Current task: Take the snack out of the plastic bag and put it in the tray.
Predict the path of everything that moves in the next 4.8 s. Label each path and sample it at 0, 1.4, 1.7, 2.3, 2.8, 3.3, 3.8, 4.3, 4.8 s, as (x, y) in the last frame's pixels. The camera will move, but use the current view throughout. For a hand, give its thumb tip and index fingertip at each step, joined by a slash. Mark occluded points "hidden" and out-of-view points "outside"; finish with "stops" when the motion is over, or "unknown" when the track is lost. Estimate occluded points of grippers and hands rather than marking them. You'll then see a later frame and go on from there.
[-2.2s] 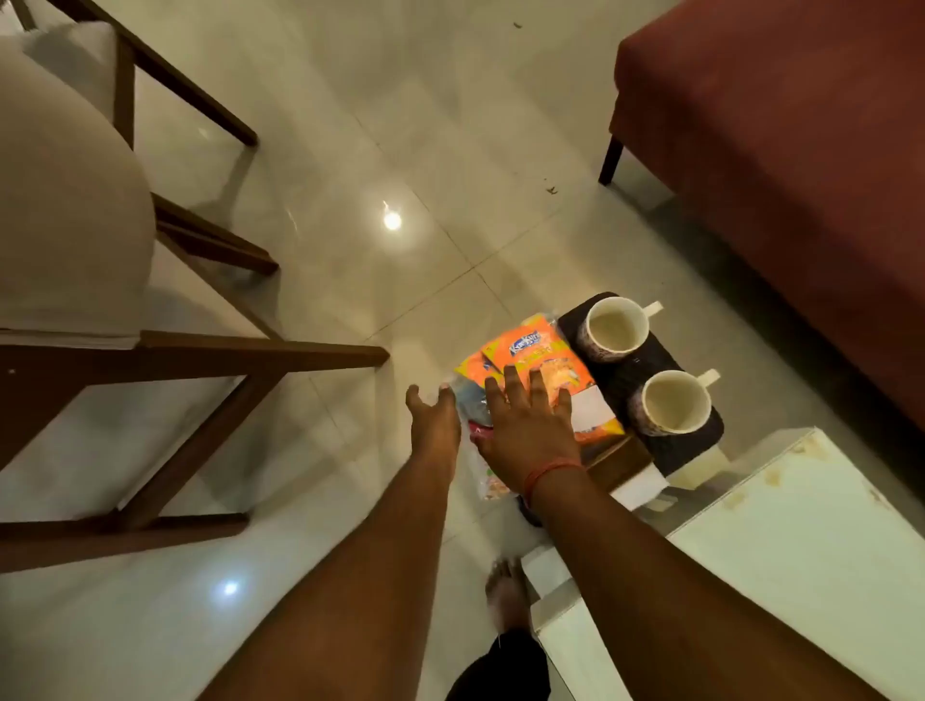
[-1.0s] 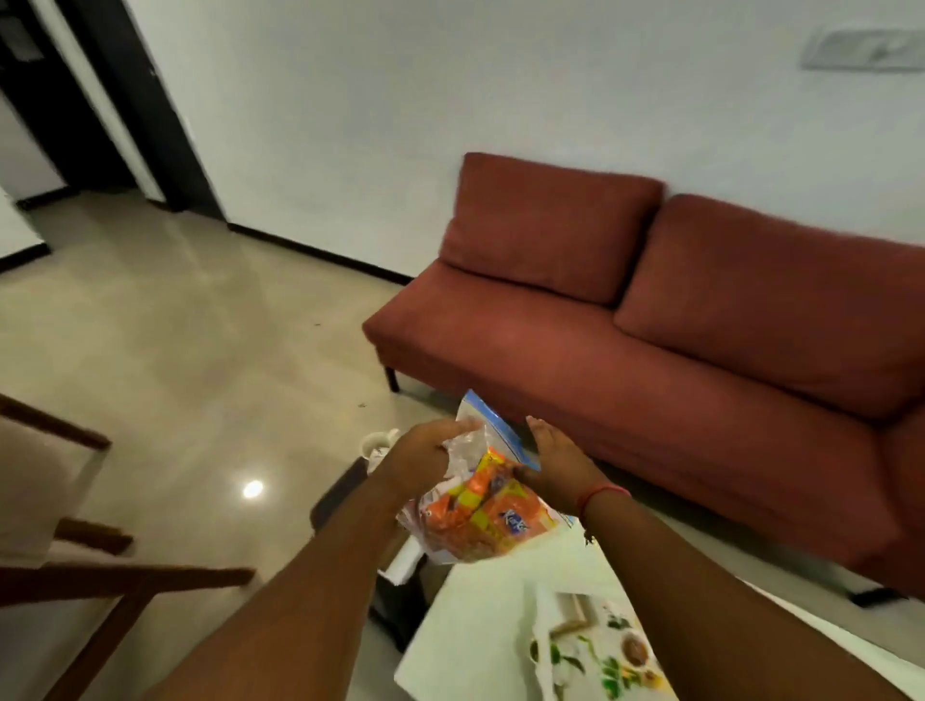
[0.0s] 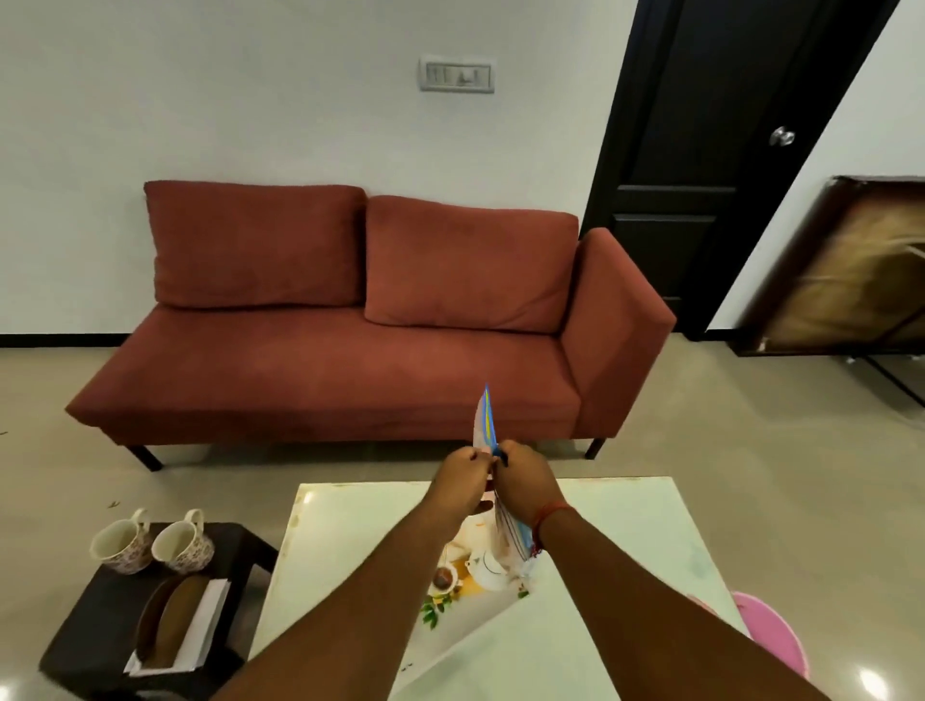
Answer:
clear zip bag with blue seal: (494, 484) (515, 473) (503, 482) (405, 513) (326, 562) (327, 573) (432, 522) (471, 523) (383, 557)
orange Kurkure snack packet: hidden (514, 468) (468, 474) (446, 455) (442, 544) (437, 581) (445, 589) (453, 598) (453, 598)
orange Kurkure snack packet: hidden hidden hidden (372, 543) (295, 619) (296, 633) (388, 568) (430, 542) (469, 503)
orange Kurkure snack packet: hidden hidden hidden (421, 519) (327, 568) (331, 578) (347, 574) (363, 570) (380, 565)
left hand: (488, 453)/(501, 459) (466, 433)/(476, 446) (456, 444)/(464, 454) (343, 492)/(350, 501) (267, 544)/(270, 560) (276, 551)/(278, 562) (378, 498)/(382, 510) (423, 490)/(426, 500) (326, 541)/(329, 555)
right hand: (498, 464)/(489, 464) (557, 432)/(556, 435) (508, 492)/(506, 483) (476, 428)/(468, 428) (440, 528)/(433, 519) (436, 577)/(443, 564) (422, 553)/(416, 551) (475, 499)/(473, 508) (495, 465)/(492, 477)

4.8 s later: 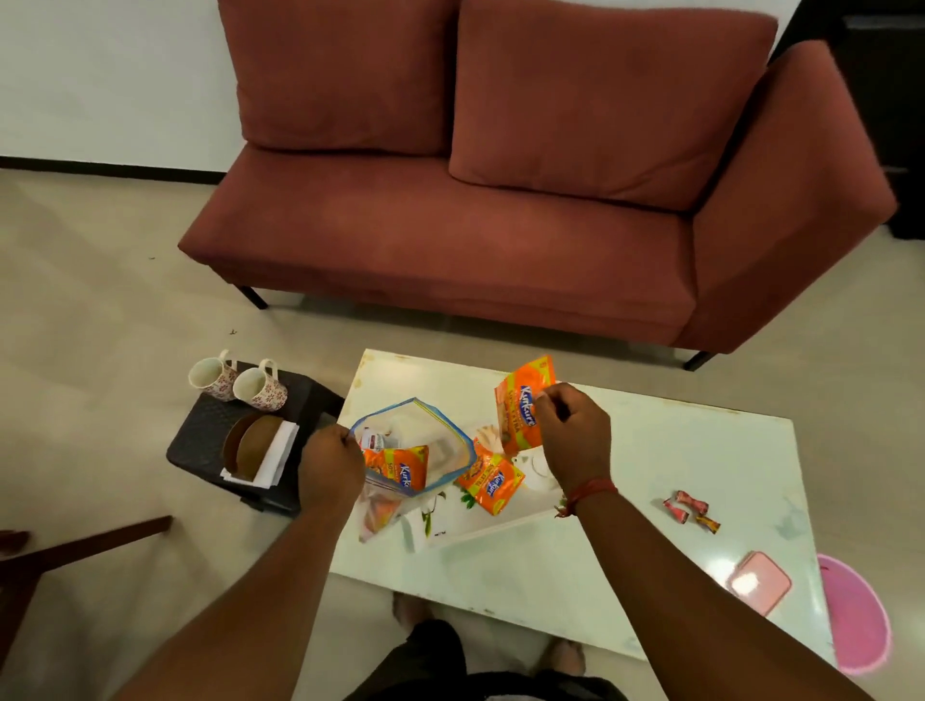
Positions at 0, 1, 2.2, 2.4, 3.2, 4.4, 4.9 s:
clear zip bag with blue seal: (405, 460) (372, 452) (417, 453) (372, 457) (371, 477) (509, 459) (350, 468)
orange Kurkure snack packet: (525, 406) (466, 466) (451, 462) stops
orange Kurkure snack packet: (400, 467) (376, 471) (490, 390) (502, 422) (471, 488) (450, 513) (450, 513)
orange Kurkure snack packet: hidden hidden (425, 473) (366, 481) (358, 489) (503, 468) (472, 430)
pink Tedhe Medhe snack packet: (373, 441) hidden (399, 451) (344, 458) (349, 459) hidden (318, 471)
left hand: (346, 434)/(350, 447) (328, 421)/(329, 433) (352, 430)/(358, 441) (309, 441)/(316, 452) (319, 450)/(323, 460) (460, 415)/(461, 424) (289, 455)/(296, 462)
right hand: (543, 394)/(537, 407) (468, 429)/(460, 429) (531, 372)/(525, 368) (517, 406)/(511, 397) (472, 445)/(460, 434) (522, 440)/(509, 433) (504, 425)/(500, 419)

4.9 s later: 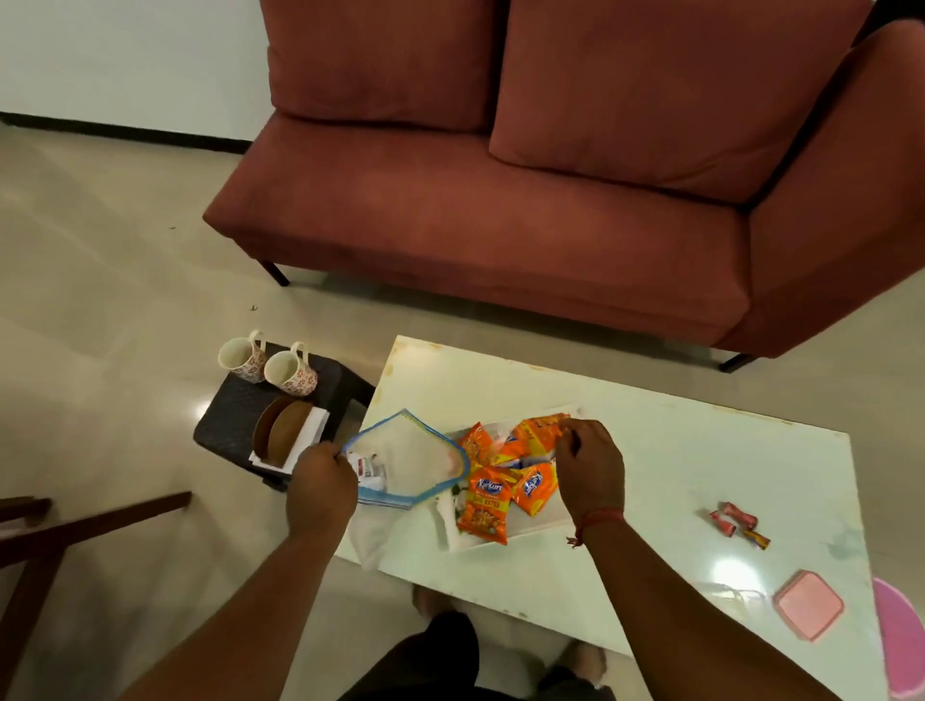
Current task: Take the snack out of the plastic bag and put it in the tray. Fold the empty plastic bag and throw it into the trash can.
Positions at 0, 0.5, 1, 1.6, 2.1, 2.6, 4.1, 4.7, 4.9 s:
clear zip bag with blue seal: (402, 470) (366, 469) (460, 465) (686, 506) (544, 469) (397, 457) (578, 469) (596, 396) (593, 410)
pink Tedhe Medhe snack packet: (369, 471) (358, 462) (424, 451) (614, 456) (585, 462) (570, 415) (569, 523) stops
left hand: (339, 453)/(345, 461) (309, 445)/(311, 456) (402, 430)/(405, 444) (616, 441)/(611, 442) (479, 436)/(484, 450) (334, 450)/(343, 464) (544, 453)/(554, 466) (585, 373)/(585, 360) (508, 344)/(506, 334)
right hand: (569, 432)/(563, 425) (503, 476)/(516, 453) (525, 450)/(513, 447) (608, 479)/(599, 454) (601, 466)/(577, 443) (585, 457)/(583, 442) (609, 472)/(590, 454) (666, 457)/(651, 430) (711, 427)/(690, 412)

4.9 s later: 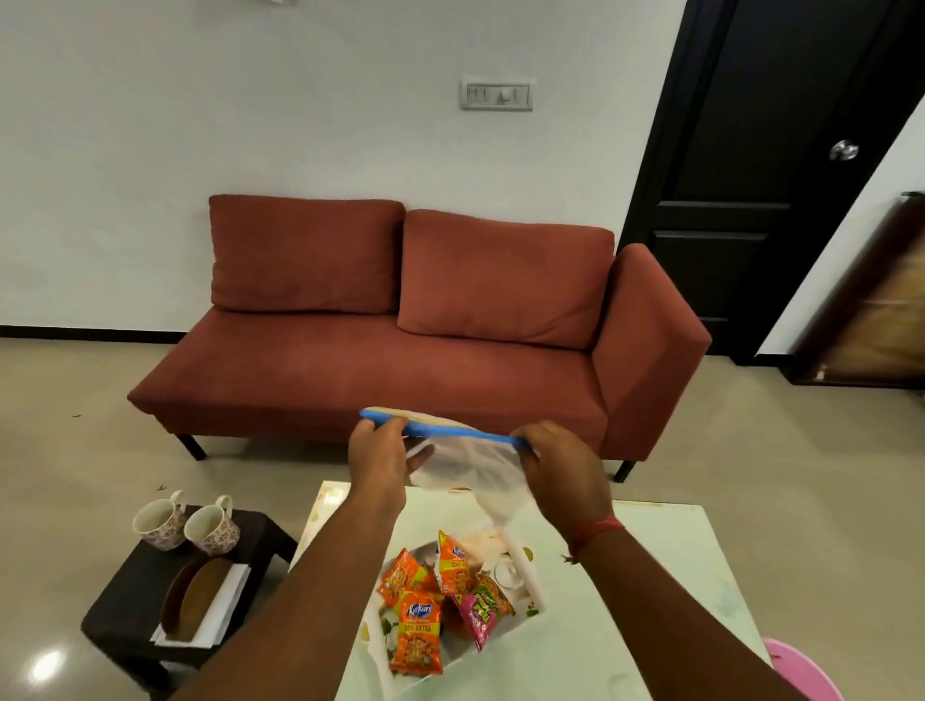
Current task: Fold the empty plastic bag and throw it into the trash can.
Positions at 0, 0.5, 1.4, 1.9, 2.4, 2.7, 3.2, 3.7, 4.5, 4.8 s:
clear zip bag with blue seal: (460, 455) (461, 431) (521, 413) (518, 422) (540, 370) (527, 383) (511, 380) (521, 400) (522, 344) (525, 364)
left hand: (403, 422)/(402, 418) (387, 439)/(381, 403) (449, 372)/(435, 355) (455, 376)/(455, 371) (535, 334)/(486, 319) (515, 358)/(503, 347) (470, 356)/(488, 345) (461, 354)/(493, 355) (537, 371)/(520, 329) (546, 378)/(544, 361)
right hand: (523, 448)/(512, 443) (518, 400)/(517, 393) (622, 400)/(631, 374) (605, 401)/(610, 393) (574, 358)/(566, 351) (566, 369)/(557, 357) (580, 377)/(556, 360) (556, 397)/(552, 370) (537, 378)/(539, 318) (544, 407)/(550, 334)

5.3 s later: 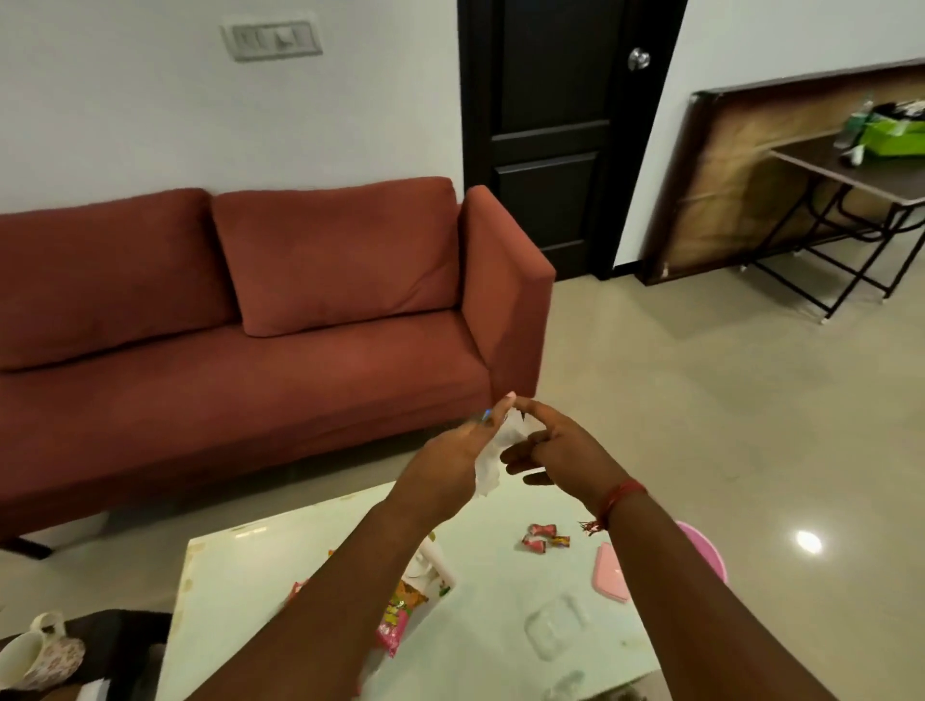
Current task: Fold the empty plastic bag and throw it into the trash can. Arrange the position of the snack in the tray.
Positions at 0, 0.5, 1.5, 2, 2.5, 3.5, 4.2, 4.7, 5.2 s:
clear zip bag with blue seal: (496, 445) (640, 440) (666, 556) (674, 554) (674, 554) hidden hidden hidden hidden
pink Tedhe Medhe snack packet: (396, 616) (396, 616) (396, 616) (396, 616) (396, 616) (396, 616) (381, 605) (404, 570) (421, 561)
left hand: (493, 451)/(520, 396) (658, 440)/(648, 398) (657, 545)/(628, 516) (639, 516)/(600, 482) (429, 615)/(387, 538) (342, 611)/(319, 602) (374, 616)/(374, 619) (383, 574)/(389, 561) (417, 596)/(403, 564)
right hand: (533, 447)/(500, 404) (699, 439)/(674, 418) (672, 561)/(679, 541) (650, 511)/(665, 488) (450, 576)/(479, 513) (371, 612)/(389, 562) (377, 632)/(392, 590) (409, 578)/(409, 540) (435, 552)/(442, 561)

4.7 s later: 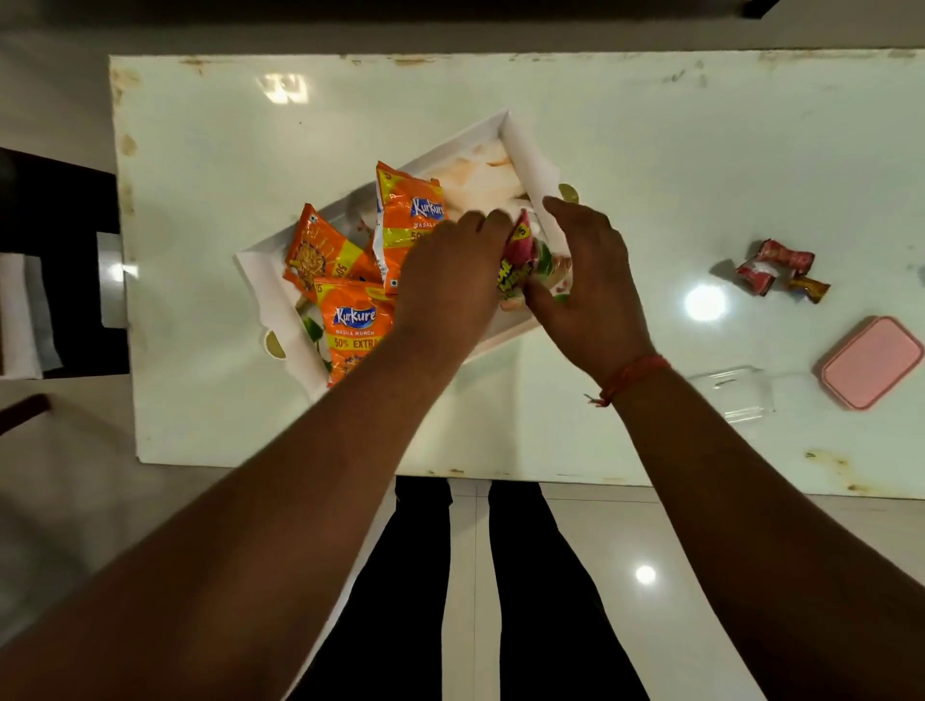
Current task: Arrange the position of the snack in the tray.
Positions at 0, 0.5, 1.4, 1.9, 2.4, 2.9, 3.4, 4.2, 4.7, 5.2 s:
orange Kurkure snack packet: hidden (435, 276) (435, 276) (435, 276) (435, 276) (435, 276) (435, 276) (390, 291) (372, 270) (441, 177)
orange Kurkure snack packet: (409, 220) (409, 220) (409, 220) (416, 235) (456, 161) (515, 144) (480, 130) stops
pink Tedhe Medhe snack packet: (523, 260) (552, 248) (546, 263) (553, 259) stops
left hand: (482, 258)/(497, 233) (529, 306)/(516, 242) (496, 330)/(488, 289) (392, 279)/(377, 248) (387, 197)/(370, 168) (490, 215)/(486, 186) (440, 264)/(453, 224) (383, 282)/(390, 242) (375, 278)/(382, 236) (439, 213)/(423, 167)
right hand: (532, 282)/(551, 205) (592, 244)/(597, 264) (543, 239)/(535, 201) (430, 192)/(411, 178) (514, 127)/(513, 124) (572, 100)/(575, 96) (514, 165)/(510, 142) (433, 321)/(456, 294) (446, 284)/(439, 279) (503, 107)/(514, 51)

